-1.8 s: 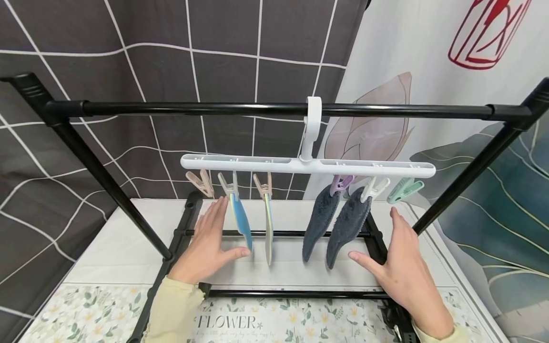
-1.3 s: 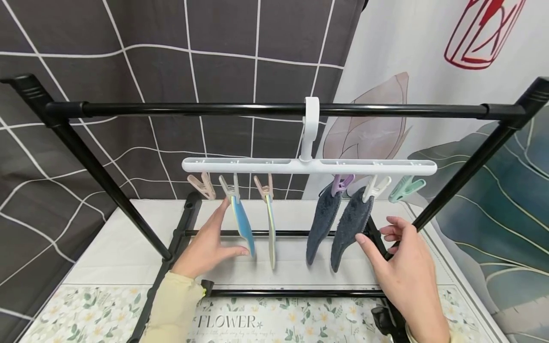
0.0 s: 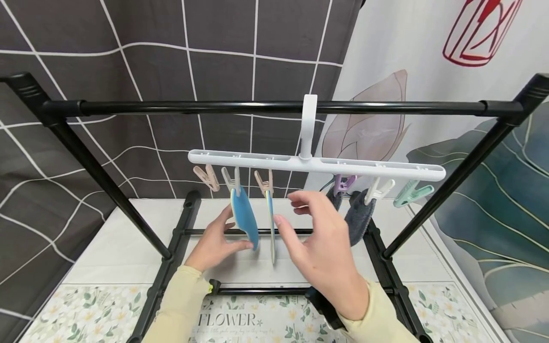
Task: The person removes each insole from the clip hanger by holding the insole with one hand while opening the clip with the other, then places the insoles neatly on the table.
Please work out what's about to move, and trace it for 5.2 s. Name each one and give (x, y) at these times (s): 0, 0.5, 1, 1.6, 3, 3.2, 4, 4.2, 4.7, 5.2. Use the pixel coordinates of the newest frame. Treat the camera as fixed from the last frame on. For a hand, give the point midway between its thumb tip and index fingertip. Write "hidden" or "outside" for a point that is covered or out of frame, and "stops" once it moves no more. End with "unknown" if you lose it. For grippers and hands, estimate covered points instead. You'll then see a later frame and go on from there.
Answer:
blue and cream insole: (244, 216) (235, 204) (240, 201) (234, 193) (236, 201) (236, 200) hidden hidden hidden hidden
left hand: (249, 222) (249, 216) (251, 211) (248, 212) (249, 223) (249, 222) (252, 230) stops
right hand: (286, 207) (248, 197) (237, 188) (233, 182) (231, 181) (231, 179) (227, 188) stops

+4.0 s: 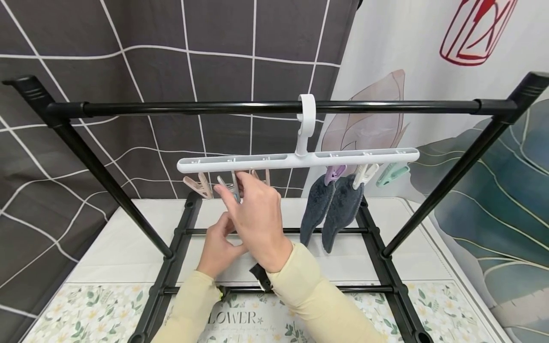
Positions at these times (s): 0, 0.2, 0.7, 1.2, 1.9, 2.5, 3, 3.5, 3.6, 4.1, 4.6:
blue and cream insole: hidden hidden hidden hidden hidden hidden (237, 227) (231, 230) (231, 233) (227, 242) (229, 250)
left hand: (252, 229) (252, 231) (252, 231) (251, 231) (249, 231) (246, 231) (239, 235) (230, 240) (228, 242) (221, 248) (219, 256)
right hand: (226, 187) (226, 185) (224, 186) (226, 186) (225, 184) (226, 183) (227, 182) (230, 182) (231, 181) (234, 182) (237, 183)

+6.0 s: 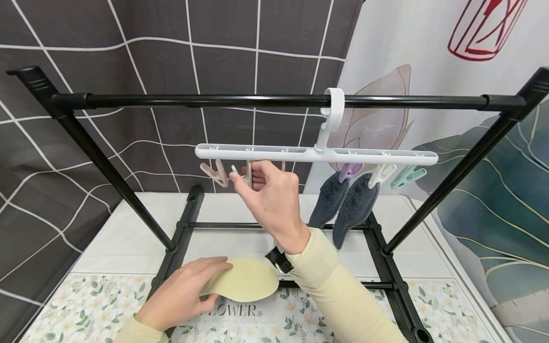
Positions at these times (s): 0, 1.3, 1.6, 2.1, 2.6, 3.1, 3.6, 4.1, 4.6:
blue and cream insole: (233, 280) (232, 302) (229, 309) (228, 311) (228, 310) (229, 311) stops
left hand: (225, 280) (224, 304) (221, 312) (218, 321) (219, 319) (218, 319) (219, 318) (228, 309) (243, 291)

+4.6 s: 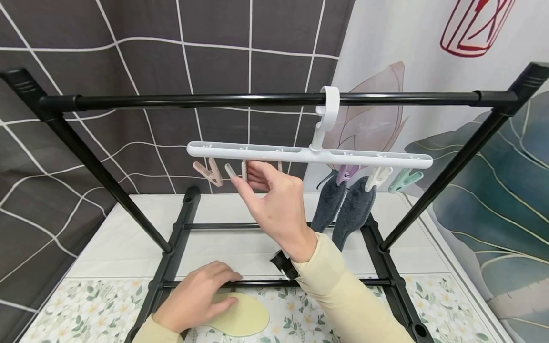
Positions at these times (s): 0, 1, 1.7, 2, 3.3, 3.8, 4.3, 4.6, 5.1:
left hand: (241, 291) (257, 238) (266, 224) (272, 221) (286, 221) stops
right hand: (241, 172) (254, 174) (283, 178) (284, 175) (269, 171) stops

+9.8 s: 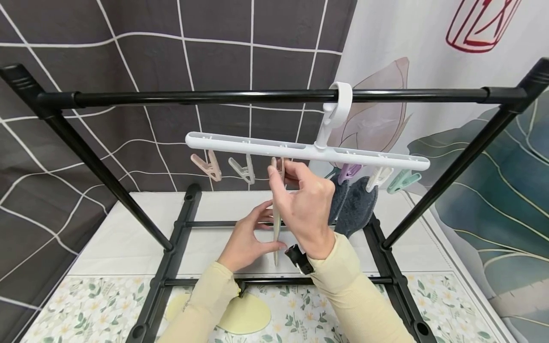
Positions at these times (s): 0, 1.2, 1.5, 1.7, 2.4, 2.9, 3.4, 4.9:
blue and cream insole: (276, 227) (271, 225) (267, 223) (266, 225) (259, 227) (253, 232) (245, 238) (234, 277)
white clip hanger: (317, 152) (320, 151) (323, 151) (324, 150) (327, 150) stops
left hand: (284, 223) (279, 225) (273, 226) (271, 227) (260, 231) (250, 236) (240, 243) (225, 281)

